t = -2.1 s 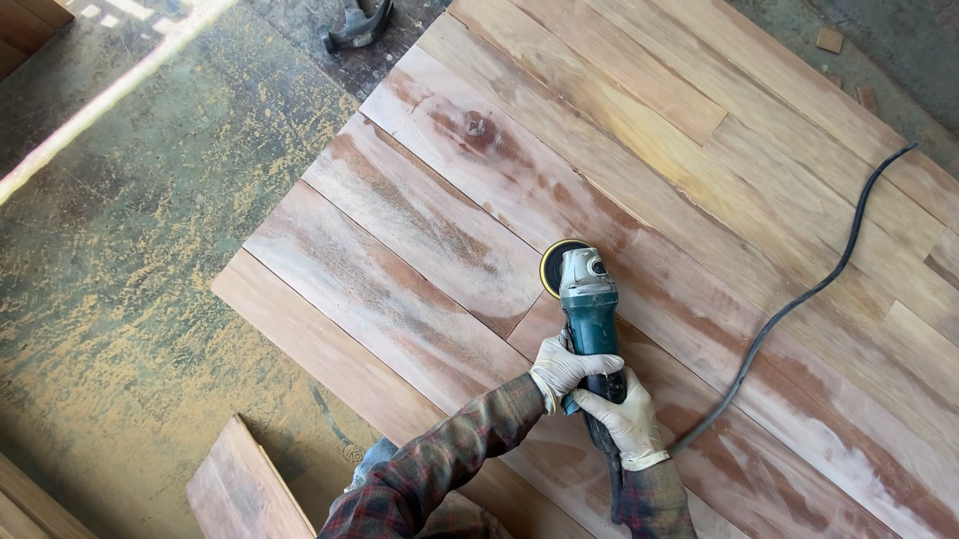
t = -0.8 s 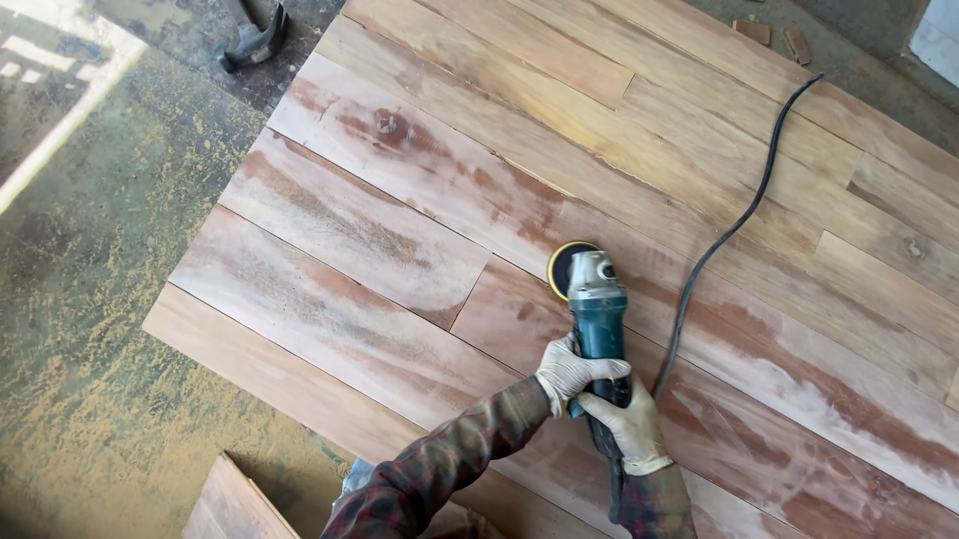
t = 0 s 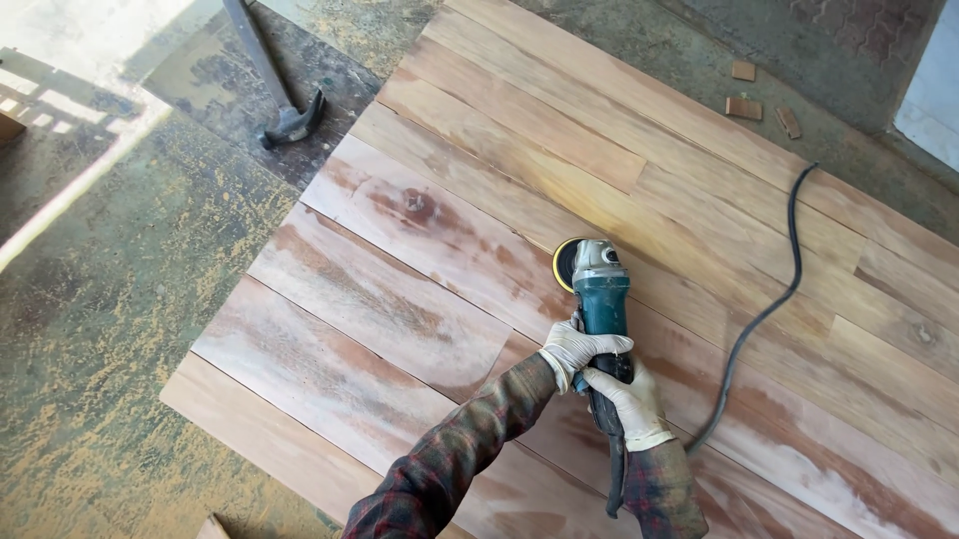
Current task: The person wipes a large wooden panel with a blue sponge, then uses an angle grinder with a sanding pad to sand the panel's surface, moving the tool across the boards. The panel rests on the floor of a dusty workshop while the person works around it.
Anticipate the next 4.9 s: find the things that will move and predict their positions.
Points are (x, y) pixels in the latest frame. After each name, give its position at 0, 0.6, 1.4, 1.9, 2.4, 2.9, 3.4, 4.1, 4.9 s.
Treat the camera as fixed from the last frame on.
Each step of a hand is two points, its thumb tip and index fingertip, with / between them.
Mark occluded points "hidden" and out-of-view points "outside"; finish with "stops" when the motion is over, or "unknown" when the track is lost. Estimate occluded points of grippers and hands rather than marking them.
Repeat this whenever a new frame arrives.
teal angle grinder with sanding pad: (602, 302) (486, 243) (503, 246) (597, 297) (650, 327) (545, 272) (552, 297) (631, 441) (477, 336)
left hand: (628, 340)/(611, 322) (508, 272)/(501, 258) (524, 279)/(514, 267) (620, 336)/(606, 318) (670, 368)/(653, 349) (571, 302)/(558, 287) (577, 331)/(563, 314) (663, 490)/(646, 462) (502, 370)/(492, 348)
right hand: (589, 372)/(599, 354) (479, 309)/(493, 295) (492, 312)/(508, 302) (583, 367)/(593, 356) (628, 394)/(636, 385) (542, 336)/(555, 324) (549, 365)/(559, 353) (626, 516)/(635, 488) (479, 410)/(497, 387)

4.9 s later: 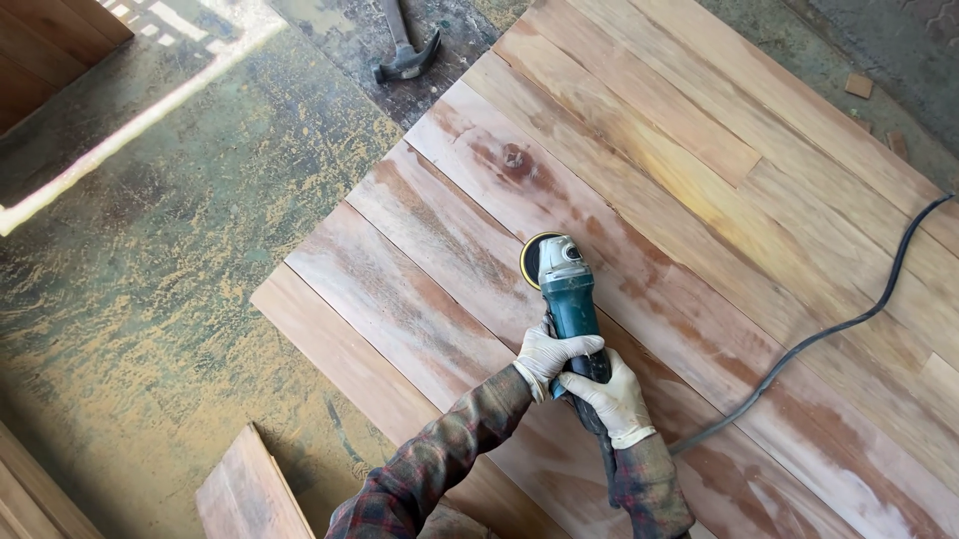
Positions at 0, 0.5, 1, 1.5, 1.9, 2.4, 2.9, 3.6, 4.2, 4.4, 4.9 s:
teal angle grinder with sanding pad: (571, 304) (546, 290) (725, 443) (806, 500) (782, 471) (738, 438) (786, 472) (812, 498) (725, 417) (750, 433) outside
left hand: (597, 340)/(583, 319) (573, 324)/(560, 306) (763, 495)/(735, 458) outside/(819, 524) (831, 529)/(792, 486) (778, 490)/(744, 452) (831, 530)/(795, 490) outside/(822, 518) (746, 458)/(717, 424) (768, 476)/(738, 438) outside
right hand: (564, 376)/(580, 358) (544, 364)/(566, 340) (719, 525)/(725, 495) outside outside/(776, 510) (740, 523)/(741, 484) outside/(778, 517) outside/(796, 536) (735, 505)/(741, 460) (757, 527)/(756, 481) outside

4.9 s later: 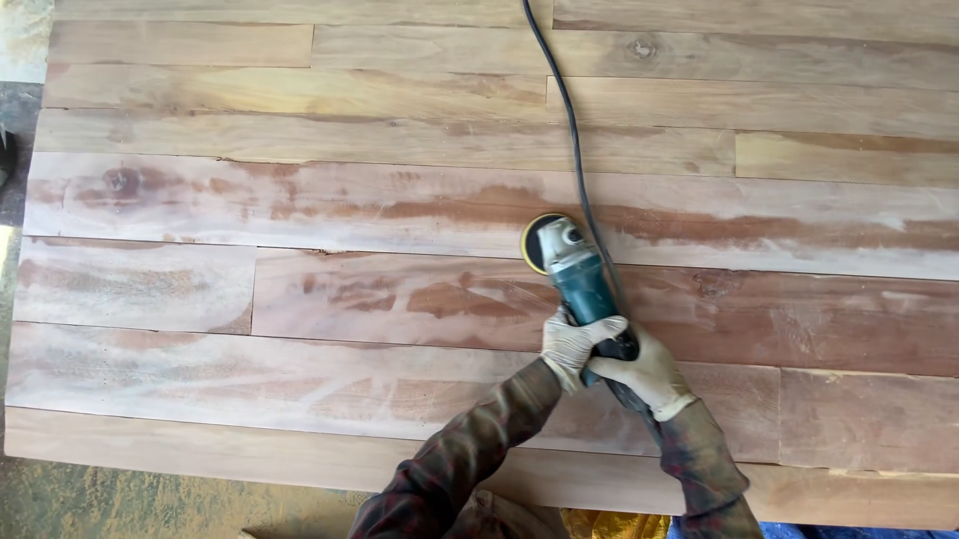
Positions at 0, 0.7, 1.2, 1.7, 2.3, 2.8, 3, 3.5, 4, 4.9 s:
teal angle grinder with sanding pad: (581, 286) (561, 287) (466, 276) (316, 264) (259, 331) (279, 291) (271, 317) (281, 291) (283, 351) (276, 341)
left hand: (616, 321)/(597, 299) (598, 319)/(577, 297) (499, 304)/(485, 286) (347, 284)/(344, 273) (289, 344)/(290, 329) (307, 311)/(314, 300) (296, 330)/(295, 321) (299, 307)/(307, 293) (300, 355)/(305, 344) (292, 344)/(301, 334)
right hand: (591, 363)/(597, 330) (574, 364)/(580, 325) (486, 351)/(499, 317) (336, 334)/(362, 304) (291, 396)/(318, 352) (305, 360)/(327, 327) (305, 379)/(322, 340) (309, 353)/(328, 320) (325, 401)/(333, 359) (315, 389)/(323, 349)

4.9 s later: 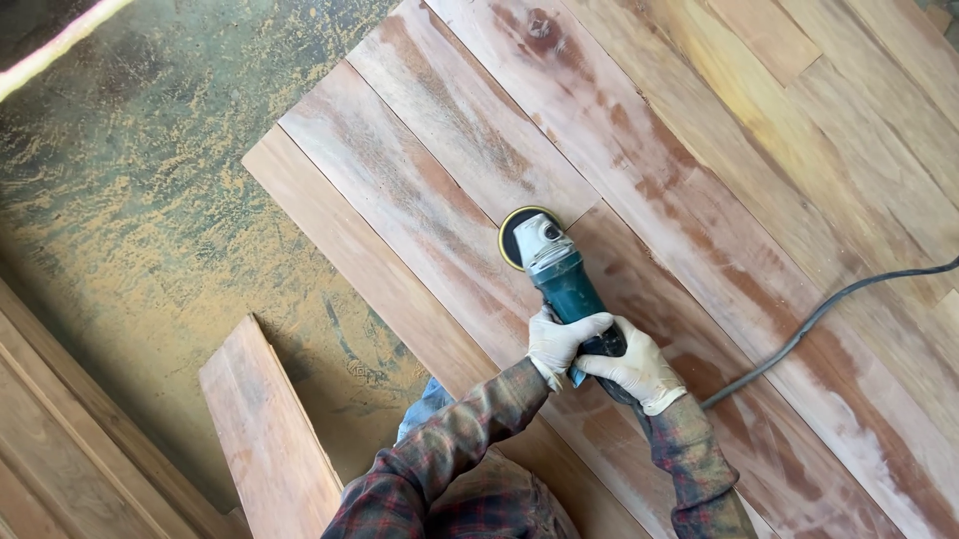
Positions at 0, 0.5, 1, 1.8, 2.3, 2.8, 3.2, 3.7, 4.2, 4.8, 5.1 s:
teal angle grinder with sanding pad: (568, 289) (605, 265) (584, 295) (630, 304) (642, 287) (638, 267) (625, 284) (605, 274) (614, 318) (655, 408) (621, 336)
left hand: (605, 316)/(589, 299) (643, 301)/(625, 284) (617, 328)/(601, 310) (666, 342)/(651, 328) (678, 323)/(658, 309) (678, 305)/(658, 287) (670, 316)/(652, 302) (645, 310)/(627, 294) (651, 360)/(636, 341) (694, 449)/(675, 428) (657, 374)/(641, 356)
right hand: (582, 361)/(591, 325) (610, 343)/(620, 314) (589, 369)/(602, 337) (635, 381)/(643, 351) (646, 365)/(651, 336) (645, 347)/(655, 321) (641, 361)/(649, 326) (615, 352)/(623, 319) (622, 399)/(634, 365) (660, 478)/(668, 446) (623, 407)/(636, 376)

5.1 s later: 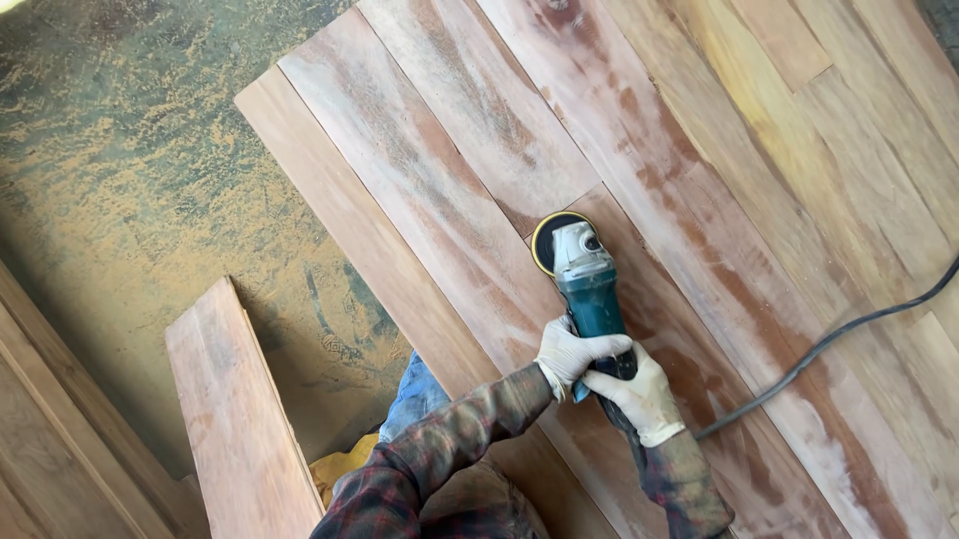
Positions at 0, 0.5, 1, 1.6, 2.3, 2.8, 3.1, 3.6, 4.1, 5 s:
teal angle grinder with sanding pad: (592, 302) (619, 243) (554, 223) (631, 302) (781, 494) (767, 452) (730, 393) (642, 280) (598, 210) (726, 385)
left hand: (623, 339)/(610, 323) (650, 282)/(634, 264) (585, 257)/(570, 240) (651, 348)/(639, 327) outside/(783, 521) (789, 513)/(764, 481) (750, 447)/(728, 421) (660, 329)/(646, 309) (608, 254)/(603, 239) (733, 431)/(720, 409)
right hand: (588, 373)/(604, 346) (607, 318)/(620, 299) (551, 300)/(570, 279) (601, 366)/(616, 354) outside/(739, 531) (719, 505)/(723, 493) (689, 448)/(700, 430) (605, 342)/(617, 328) (556, 274)/(579, 267) (667, 431)/(678, 424)

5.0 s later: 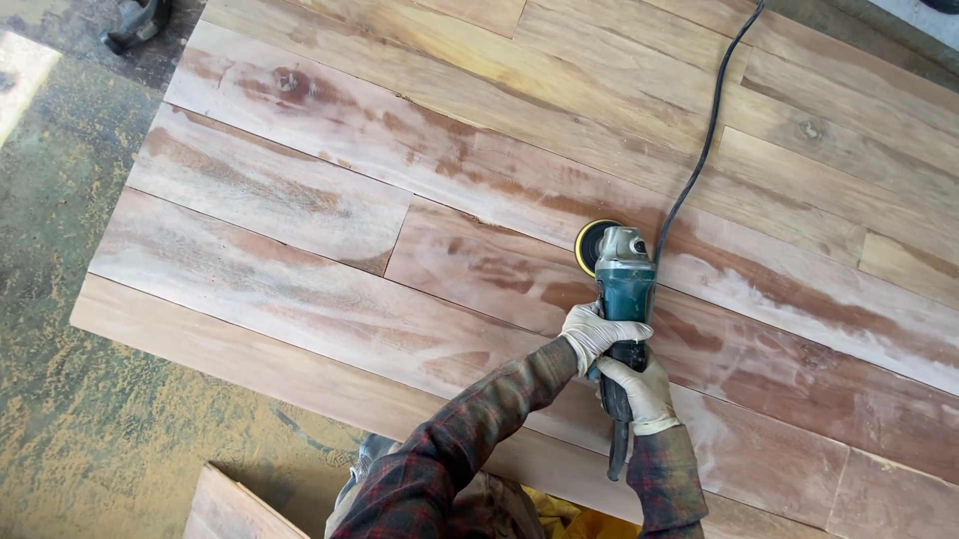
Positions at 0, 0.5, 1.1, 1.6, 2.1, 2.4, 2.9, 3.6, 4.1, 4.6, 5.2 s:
teal angle grinder with sanding pad: (625, 295) (614, 290) (429, 238) (311, 187) (229, 142) (316, 187) (487, 264) (612, 321) (654, 342) (551, 289) (436, 240)
left hand: (647, 329)/(635, 316) (639, 323)/(624, 314) (445, 264)/(446, 258) (326, 206)/(333, 205) (249, 159)/(259, 161) (330, 210)/(338, 207) (499, 294)/(498, 288) (631, 363)/(622, 347) (673, 383)/(662, 368) (573, 325)/(564, 313) (464, 268)/(456, 255)
right hand: (602, 361)/(612, 349) (597, 357)/(606, 347) (417, 305)/(437, 285) (312, 253)/(338, 240) (238, 211)/(270, 194) (306, 254)/(332, 237) (470, 331)/(484, 319) (585, 386)/(594, 375) (625, 405)/(631, 397) (538, 360)/(549, 346) (440, 314)/(460, 295)

